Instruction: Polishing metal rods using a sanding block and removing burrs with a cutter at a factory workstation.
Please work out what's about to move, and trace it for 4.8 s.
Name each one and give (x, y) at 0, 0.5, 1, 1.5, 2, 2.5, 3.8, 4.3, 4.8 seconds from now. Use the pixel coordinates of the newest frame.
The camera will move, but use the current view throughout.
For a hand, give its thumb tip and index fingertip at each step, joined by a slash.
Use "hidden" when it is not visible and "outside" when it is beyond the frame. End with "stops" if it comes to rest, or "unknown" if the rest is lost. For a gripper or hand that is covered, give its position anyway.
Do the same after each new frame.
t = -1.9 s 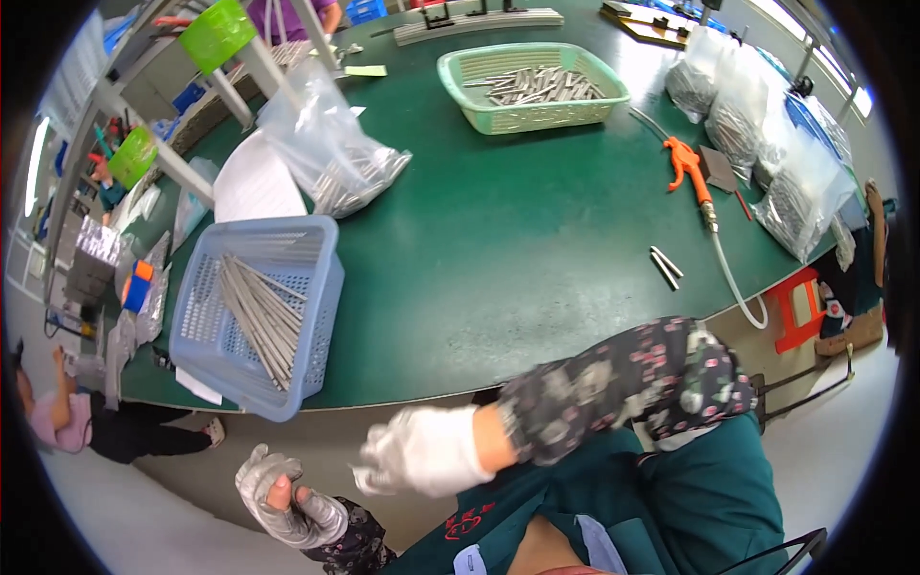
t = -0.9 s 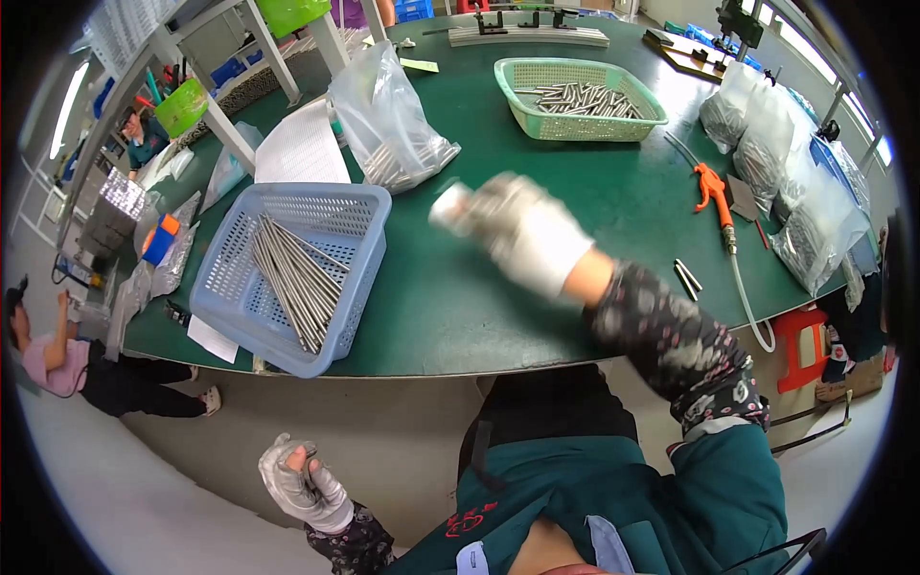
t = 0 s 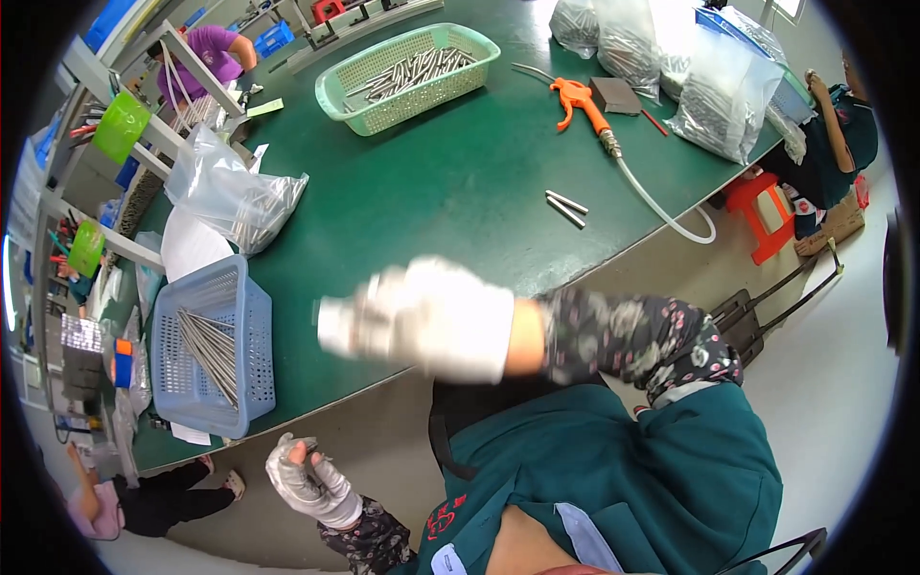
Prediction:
crumpled white cloth: (338, 325) (530, 137) stops
small bunch of short metal rods: (566, 207) (561, 203) (552, 204) (461, 186) (391, 217) (393, 220) (389, 225) (395, 217) (392, 233)
dark gray sanding block: (615, 95) (615, 95) (615, 95) (615, 95) (615, 95) (615, 95) (615, 95) (615, 95) (598, 86)
left hand: (312, 452)/(301, 441) (349, 431)/(337, 422) (398, 293)/(396, 286) (402, 226)/(381, 192) (395, 223)/(379, 212) (397, 226)/(382, 213) (396, 230)/(385, 219) (400, 230)/(386, 212) (387, 234)/(377, 218)
right hand: (401, 323)/(367, 308) (567, 209)/(572, 190) (567, 206)/(574, 205) (475, 196)/(475, 188) (401, 228)/(396, 218) (400, 232)/(399, 220) (397, 234)/(406, 223) (403, 230)/(406, 222) (591, 89)/(613, 77)

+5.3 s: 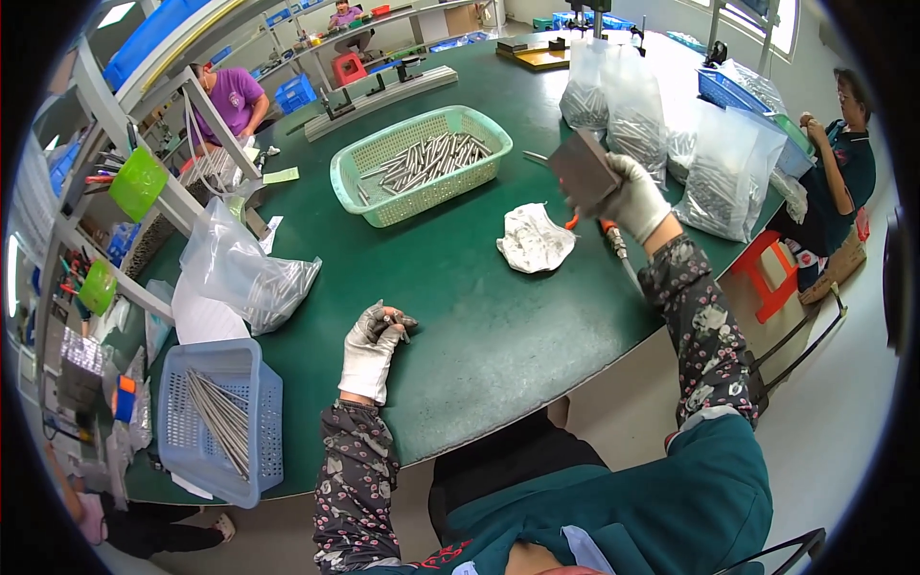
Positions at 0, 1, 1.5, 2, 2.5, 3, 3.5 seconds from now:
dark gray sanding block: (584, 171) (413, 276) (427, 258) (427, 251) (432, 249) (427, 259) (404, 299)
left hand: (399, 327)/(391, 308) (407, 324)/(404, 311) (406, 322)/(406, 305) (411, 324)/(409, 306) (408, 326)/(404, 307) (406, 329)/(408, 310) (409, 327)/(411, 314)
right hand: (604, 161)/(579, 163) (433, 318)/(412, 276) (436, 302)/(415, 259) (436, 291)/(416, 252) (438, 288)/(421, 251) (437, 298)/(420, 259) (430, 312)/(411, 276)

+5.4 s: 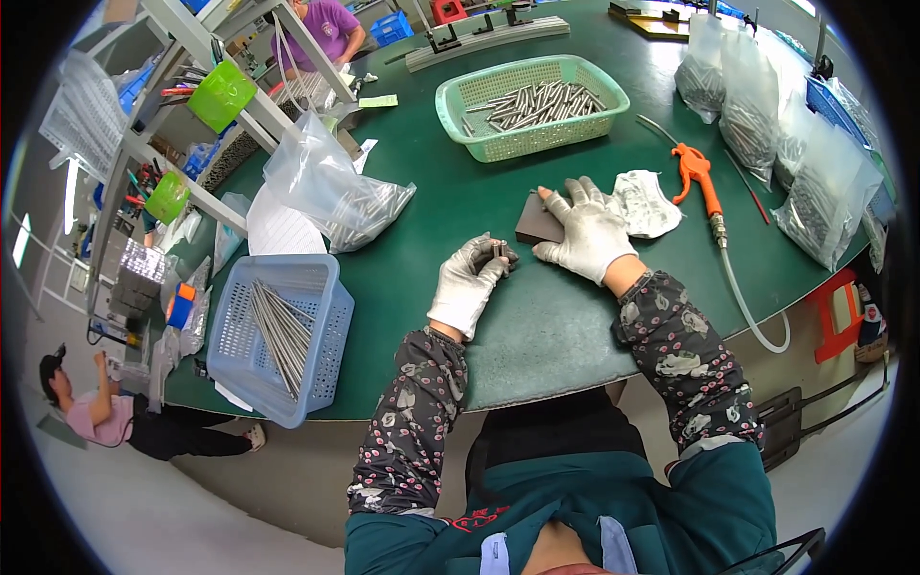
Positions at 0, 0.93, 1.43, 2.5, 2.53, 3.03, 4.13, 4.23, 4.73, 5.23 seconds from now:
small bunch of short metal rods: (502, 253) (503, 267) (502, 263) (496, 267) (497, 271) (510, 441) (525, 447) stops
orange air blow gun: (694, 170) (694, 170) (694, 170) (690, 168) (699, 161) (617, 452) (625, 450) (628, 444) (624, 459) (624, 452)
left hand: (502, 261)/(500, 242) (497, 268)/(500, 250) (500, 270)/(501, 254) (492, 281)/(494, 252) (494, 286)/(496, 257) (514, 450)/(513, 429) (524, 453)/(524, 433) stops
right hand: (549, 234)/(554, 187) (533, 246)/(525, 194) (542, 248)/(539, 206) (707, 199)/(713, 193) (711, 198)/(717, 194) (650, 474)/(630, 444) (644, 487)/(630, 472) (648, 467)/(650, 455) (640, 474)/(653, 458) (640, 466)/(653, 453)

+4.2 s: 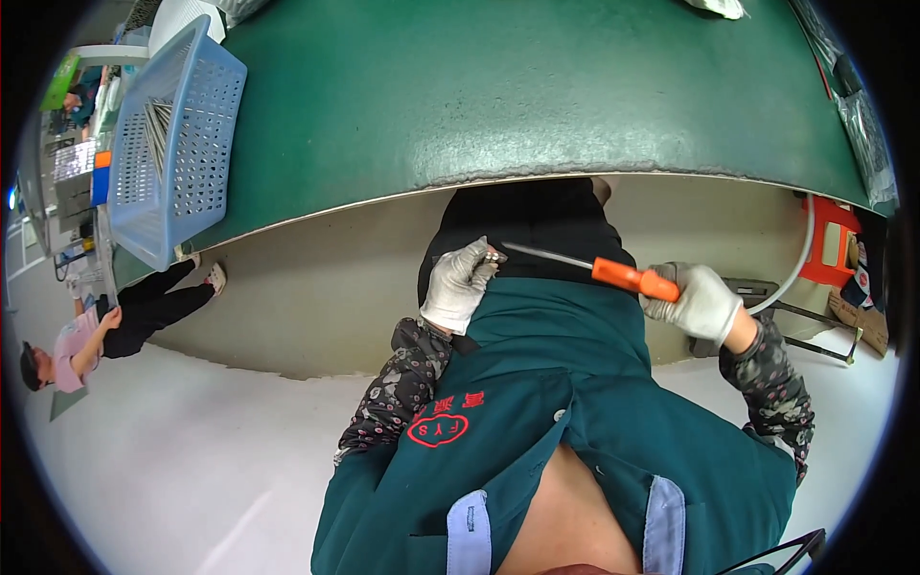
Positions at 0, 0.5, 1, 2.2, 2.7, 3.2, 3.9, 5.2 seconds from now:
small bunch of short metal rods: (494, 256) (498, 255) (497, 255) (511, 193) (431, 20) (436, 22) (434, 26) (443, 21)
orange air blow gun: (632, 279) (625, 299) (626, 290) (785, 26) (769, 2) stops
left hand: (494, 264)/(495, 238) (496, 260)/(497, 240) (496, 260)/(498, 241) (492, 196)/(514, 168) (432, 32)/(432, 16) (439, 41)/(435, 15) (446, 44)/(428, 20) (438, 42)/(435, 21)
right hand: (649, 317)/(652, 300) (638, 323)/(655, 306) (640, 312)/(656, 300) (784, 64)/(785, 55) outside (447, 34)/(444, 20) (442, 38)/(437, 25) (437, 35)/(443, 22)

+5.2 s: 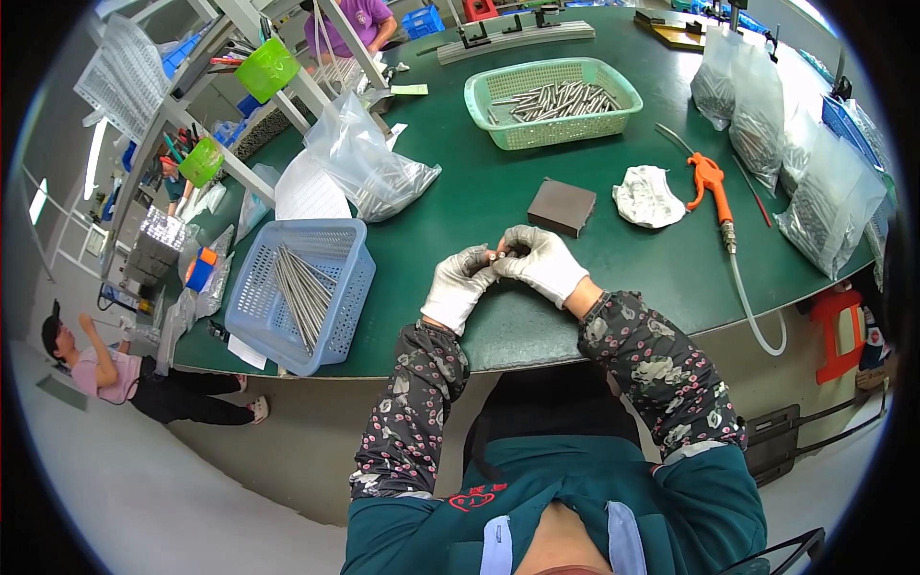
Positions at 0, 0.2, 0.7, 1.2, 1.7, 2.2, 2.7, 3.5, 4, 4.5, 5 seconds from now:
small bunch of short metal rods: (500, 254) (498, 254) (501, 252) (507, 251) (496, 241) (509, 236) (518, 247) (518, 246) (518, 246) (508, 229) (464, 242)
left hand: (496, 269)/(495, 253) (493, 270)/(496, 253) (495, 270)/(499, 251) (508, 270)/(508, 250) (510, 258)/(512, 236) (508, 253)/(513, 237) (516, 261)/(519, 246) (529, 259)/(529, 260) (513, 252)/(511, 248) (503, 246)/(506, 234) (460, 237)/(462, 226)
right hand: (497, 266)/(500, 255) (496, 265)/(502, 254) (498, 264)/(508, 255) (506, 256)/(512, 248) (497, 243)/(502, 237) (295, 99)/(294, 91) (269, 105)/(273, 98) (208, 152)/(203, 145) (228, 200)/(223, 192) (453, 363)/(450, 350) (600, 294)/(605, 300)

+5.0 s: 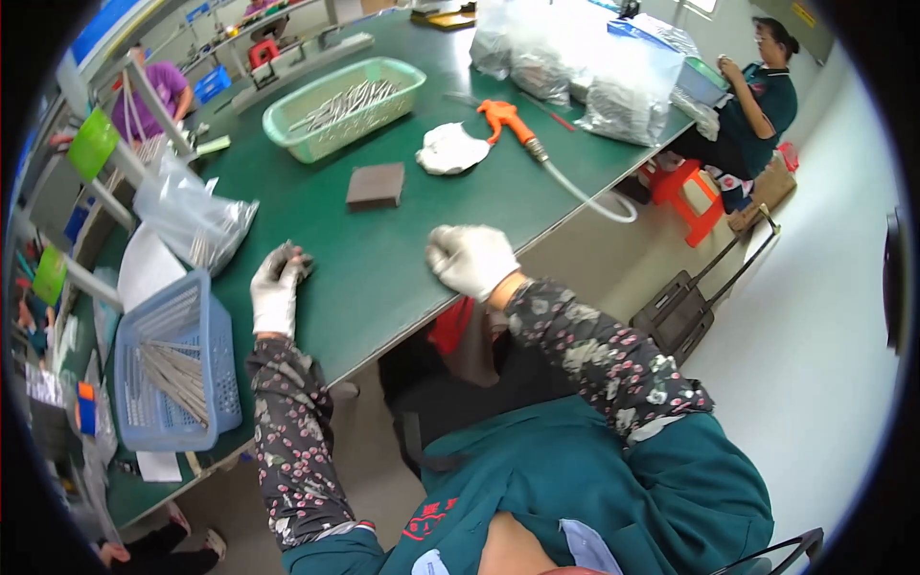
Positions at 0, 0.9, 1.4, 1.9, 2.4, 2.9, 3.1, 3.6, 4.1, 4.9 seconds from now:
small bunch of short metal rods: (300, 262) (301, 255) (316, 259) (342, 256) (355, 240) (372, 230) (366, 231) (356, 234) (331, 255) (293, 270)
red utility knife: hidden hidden hidden hidden hidden hidden hidden hidden (111, 281) (308, 220)
left hand: (295, 258)/(293, 248) (300, 259)/(300, 254) (319, 265)/(318, 258) (344, 265)/(345, 259) (355, 248)/(355, 240) (368, 239)/(366, 233) (361, 236)/(359, 231) (349, 239)/(349, 234) (335, 265)/(332, 254) (294, 269)/(294, 259)
right hand: (437, 245)/(444, 249) (436, 252)/(445, 255) (314, 220)/(316, 214) (68, 244)/(66, 242) unknown

